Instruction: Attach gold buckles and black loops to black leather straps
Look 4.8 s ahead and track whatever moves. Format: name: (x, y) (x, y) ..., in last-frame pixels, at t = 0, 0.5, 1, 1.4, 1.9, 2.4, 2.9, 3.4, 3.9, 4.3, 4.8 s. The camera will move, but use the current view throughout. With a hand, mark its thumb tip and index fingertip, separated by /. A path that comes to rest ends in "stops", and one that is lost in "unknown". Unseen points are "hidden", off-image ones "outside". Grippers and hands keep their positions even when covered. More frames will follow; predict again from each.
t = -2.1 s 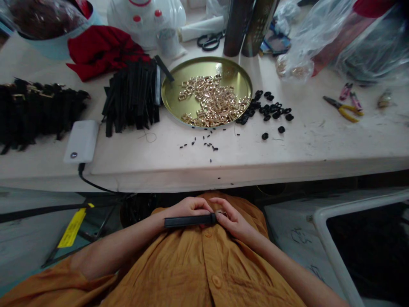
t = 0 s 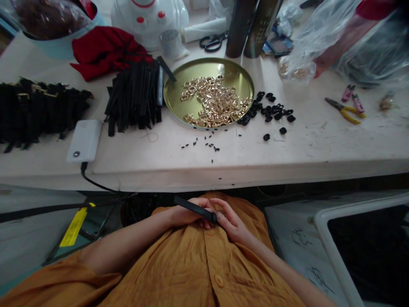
black leather strap with gold buckle: (196, 209) (195, 205) (194, 207) (196, 203) (212, 207) (212, 207) (214, 204) (214, 203) (212, 206) stops
left hand: (217, 212)/(213, 216) (215, 209)/(213, 210) (215, 210)/(211, 210) (211, 196)/(212, 211) (209, 213)/(213, 211) (212, 210)/(211, 209) (212, 204)/(210, 206) (212, 205)/(211, 209) (213, 211)/(208, 217) (211, 212)/(207, 217) (213, 210)/(212, 215)
right hand: (217, 213)/(210, 202) (222, 206)/(217, 199) (220, 208)/(215, 203) (217, 213)/(213, 202) (216, 210)/(215, 208) (217, 206)/(217, 207) (218, 207)/(217, 205) (219, 205)/(219, 206) (221, 206)/(220, 207) (221, 206)/(218, 204) (218, 208)/(214, 201)

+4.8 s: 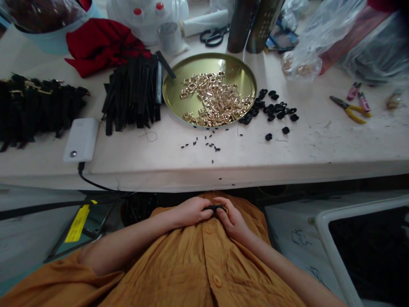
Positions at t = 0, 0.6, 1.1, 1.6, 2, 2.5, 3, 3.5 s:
black leather strap with gold buckle: (212, 207) (212, 210) (212, 211) (211, 209) (208, 205) (211, 209) (215, 210) (213, 216)
left hand: (213, 212)/(212, 217) (209, 211)/(209, 213) (209, 215)/(207, 214) (210, 211)/(207, 215) (208, 211)/(210, 208) (209, 213)/(208, 216) (212, 211)/(211, 218) (209, 215)/(204, 220)
right hand: (219, 210)/(215, 202) (216, 212)/(216, 210) (220, 213)/(216, 206) (218, 207)/(213, 206) (217, 209)/(213, 204) (218, 211)/(215, 213) (213, 217)/(210, 204) (210, 221)/(209, 215)

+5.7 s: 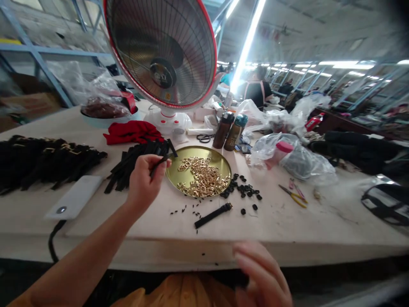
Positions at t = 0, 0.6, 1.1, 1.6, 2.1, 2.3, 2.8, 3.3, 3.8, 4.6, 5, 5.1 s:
black leather strap: (158, 165) (192, 198) (194, 208) (193, 286) (197, 295) (199, 292) (197, 267) (210, 240) (215, 241) (189, 225) stops
small black loop: hidden hidden hidden hidden hidden hidden (250, 198) (230, 233) (226, 238) hidden hidden hidden
left hand: (164, 167)/(161, 161) (193, 202)/(193, 203) (197, 212)/(200, 212) (209, 249)/(217, 234) (211, 260)/(219, 242) (213, 261)/(221, 244) (216, 244)/(220, 244) (218, 239)/(218, 246) (214, 242)/(211, 249) (199, 221)/(199, 227) (194, 224)/(193, 232) (194, 224)/(193, 231)
right hand: (239, 259)/(237, 243) (265, 191)/(262, 188) (251, 193)/(249, 193) (252, 197)/(253, 198) (251, 199)/(254, 197) (257, 200)/(257, 195) (250, 198)/(250, 193) (233, 236)/(231, 229) (225, 240)/(224, 235) (216, 200)/(215, 200) (212, 192)/(215, 194) (213, 192)/(214, 193)

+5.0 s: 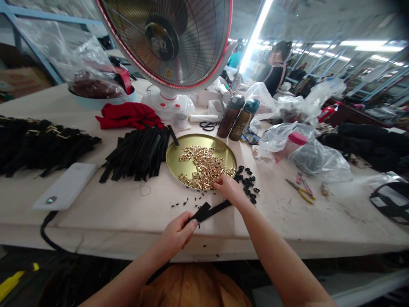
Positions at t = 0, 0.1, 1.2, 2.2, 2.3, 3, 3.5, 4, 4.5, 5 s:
black leather strap: (190, 222) (189, 223) (196, 219) (195, 231) (195, 232) (205, 235) (204, 239) (210, 244) stops
gold buckle: hidden (214, 183) (207, 225) (208, 233) (208, 235) (202, 234) (201, 241) (204, 242) (204, 245) (204, 250)
left hand: (197, 220)/(195, 228) (197, 221)/(196, 228) (206, 225)/(204, 226) (204, 234)/(199, 239) (205, 237)/(201, 242) (202, 243)/(203, 244) (203, 247)/(201, 250) (207, 247)/(204, 255) (205, 247)/(202, 255) (203, 247)/(201, 256)
right hand: (215, 184)/(218, 186) (216, 184)/(217, 186) (208, 222)/(210, 221) (207, 243)/(207, 229) (208, 242)/(207, 233) (206, 240)/(205, 241) (211, 239)/(210, 247) (211, 246)/(209, 247) (210, 246)/(207, 246) (212, 244)/(209, 248)

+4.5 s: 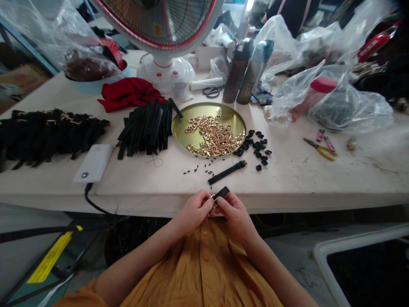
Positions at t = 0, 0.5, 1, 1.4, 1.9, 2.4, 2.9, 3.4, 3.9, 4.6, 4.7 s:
black leather strap: (217, 197) (218, 198) (217, 200) (216, 201) (204, 217) (217, 201) (222, 199) (223, 187) (223, 184) (219, 198) (218, 199)
gold buckle: (213, 198) (214, 202) (214, 205) (212, 206) (215, 208) (212, 203) hidden hidden hidden hidden hidden
small black loop: (259, 167) (259, 167) (259, 167) (259, 167) (259, 167) (259, 167) (259, 167) (257, 164) (237, 183) (232, 194) (231, 194)
left hand: (214, 200)/(213, 206) (212, 200)/(212, 207) (211, 204)/(211, 209) (212, 203)/(211, 208) (217, 206)/(212, 209) (216, 204)/(210, 209) (222, 202)/(219, 197) (225, 189)/(226, 192) (228, 185)/(228, 187) (222, 200)/(223, 208) (221, 201)/(220, 210)
right hand: (218, 198)/(216, 199) (220, 197)/(218, 201) (221, 200)/(222, 203) (218, 204)/(218, 202) (218, 202)/(217, 205) (217, 203)/(217, 205) (230, 199)/(224, 204) (258, 165)/(255, 164) (241, 179)/(238, 187) (236, 192)/(236, 194) (235, 193)/(234, 192)

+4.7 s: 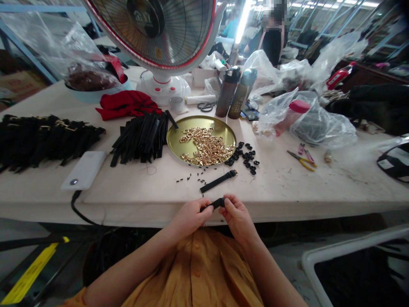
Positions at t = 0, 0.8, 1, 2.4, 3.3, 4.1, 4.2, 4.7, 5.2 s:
black leather strap: (210, 206) (210, 215) (210, 213) (205, 221) (206, 229) (207, 240) (207, 242) (207, 238) (215, 190)
small black loop: (222, 202) (217, 214) (218, 211) (212, 226) hidden hidden hidden hidden (227, 191)
left hand: (212, 209)/(211, 217) (211, 216)/(212, 225) (211, 213)/(211, 222) (210, 223)/(206, 217) (205, 237)/(208, 233) (203, 242)/(206, 244) (204, 244)/(207, 245) (208, 242)/(208, 246) (224, 198)/(224, 188)
right hand: (225, 200)/(225, 199) (218, 204)/(218, 211) (221, 206)/(220, 212) (212, 220)/(210, 224) (215, 223)/(214, 221) (209, 239)/(208, 238) (208, 242)/(208, 241) (211, 239)/(208, 239) (232, 190)/(227, 187)

